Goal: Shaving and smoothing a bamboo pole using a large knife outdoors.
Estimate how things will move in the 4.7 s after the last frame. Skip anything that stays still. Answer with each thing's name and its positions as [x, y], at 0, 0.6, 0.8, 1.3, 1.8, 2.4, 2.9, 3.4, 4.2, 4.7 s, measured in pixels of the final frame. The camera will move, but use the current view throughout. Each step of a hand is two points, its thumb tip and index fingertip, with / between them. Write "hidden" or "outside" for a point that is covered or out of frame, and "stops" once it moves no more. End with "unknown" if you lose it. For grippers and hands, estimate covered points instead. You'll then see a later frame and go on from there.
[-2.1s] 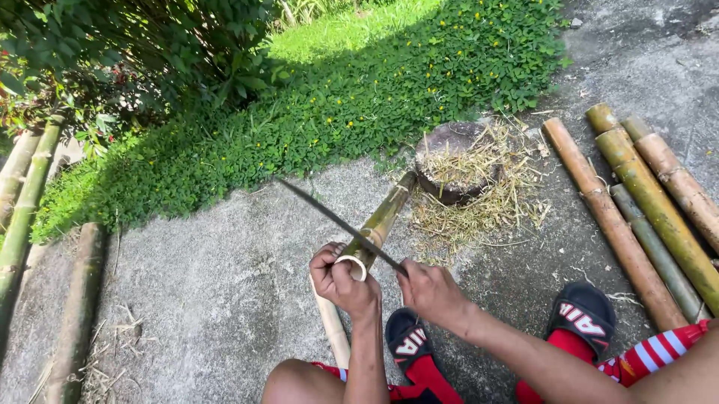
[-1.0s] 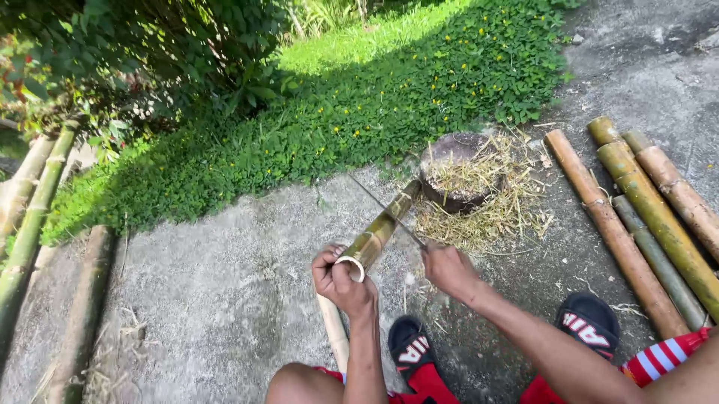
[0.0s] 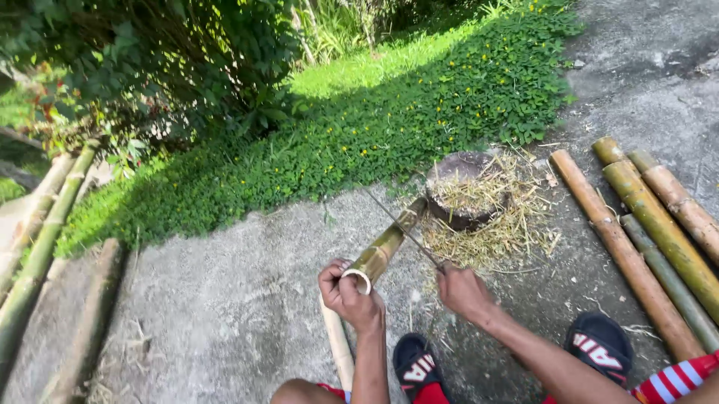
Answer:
short green bamboo tube: [388, 244] [384, 228] [383, 233] [382, 228] [382, 225] [382, 225] [380, 227] [386, 225] stops
large dark-bladed knife: [403, 229] [349, 240] [373, 226] [381, 214] [335, 244] [365, 228] [400, 216] [356, 235] [361, 229] [350, 238]
right hand: [439, 263]/[439, 268] [409, 277]/[414, 275] [417, 265]/[421, 267] [422, 251]/[425, 256] [403, 287]/[407, 283] [412, 279]/[414, 274] [430, 257]/[433, 259] [413, 282]/[418, 284] [419, 278]/[422, 279] [415, 278]/[417, 275]

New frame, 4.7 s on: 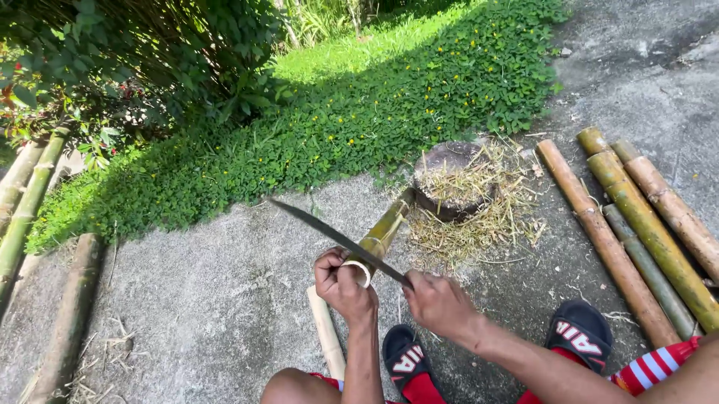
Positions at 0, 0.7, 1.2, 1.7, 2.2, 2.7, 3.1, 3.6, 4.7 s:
short green bamboo tube: [383, 232] [380, 232] [379, 236] [378, 236] [378, 238] [378, 232] [376, 237] [364, 234] [380, 240]
large dark-bladed knife: [344, 241] [385, 215] [349, 235] [364, 229] [376, 230] [376, 218] [367, 228] [450, 233] [355, 239]
left hand: [346, 264]/[339, 263] [341, 266]/[334, 263] [338, 265]/[331, 263] [341, 267]/[333, 267] [342, 268]/[336, 268] [342, 269]/[335, 269] [341, 270]/[332, 271] [327, 254]/[320, 251] [339, 264]/[334, 261]
right hand: [408, 283]/[411, 279] [422, 257]/[424, 265] [406, 281]/[408, 277] [409, 271]/[412, 274] [414, 272]/[414, 276] [413, 267]/[416, 272] [409, 268]/[411, 269] [462, 277]/[459, 287] [418, 298]/[417, 294]

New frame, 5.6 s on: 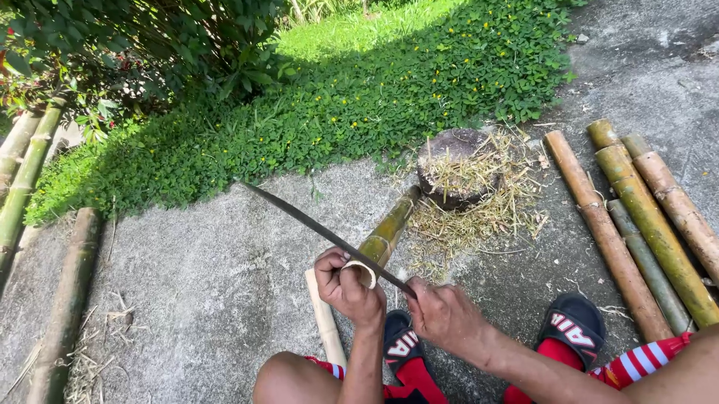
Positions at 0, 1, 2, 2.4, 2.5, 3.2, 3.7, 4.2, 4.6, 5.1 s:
large dark-bladed knife: [333, 238] [366, 223] [360, 229] [364, 219] [383, 206] [355, 215] [384, 215] [383, 213] [337, 232] [333, 241]
left hand: [348, 265]/[343, 262] [341, 268]/[335, 264] [347, 266]/[340, 263] [345, 265]/[334, 261] [341, 268]/[331, 264] [340, 267]/[327, 262] [338, 266]/[328, 263] [340, 269]/[329, 265] [343, 270]/[332, 266] [344, 272]/[335, 268]
right hand: [410, 297]/[412, 288] [429, 273]/[430, 273] [421, 284]/[422, 282] [423, 267]/[425, 266] [430, 265]/[433, 269] [415, 273]/[418, 273] [429, 261]/[428, 269] [431, 265]/[431, 271] [410, 285]/[410, 282] [412, 296]/[412, 285]

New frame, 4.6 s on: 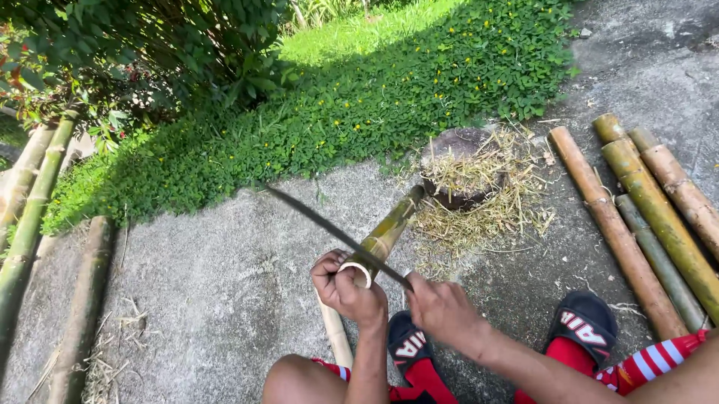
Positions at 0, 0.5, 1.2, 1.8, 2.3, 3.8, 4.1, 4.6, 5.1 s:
large dark-bladed knife: [342, 236] [337, 245] [371, 232] [348, 228] [372, 225] [345, 249] [357, 228] [341, 239] [342, 235]
right hand: [414, 286]/[414, 284] [416, 297]/[416, 286] [426, 275]/[427, 275] [415, 280]/[416, 277] [430, 274]/[429, 276] [411, 300]/[412, 292] [419, 282]/[421, 280] [411, 284]/[414, 283] [415, 276]/[418, 276]

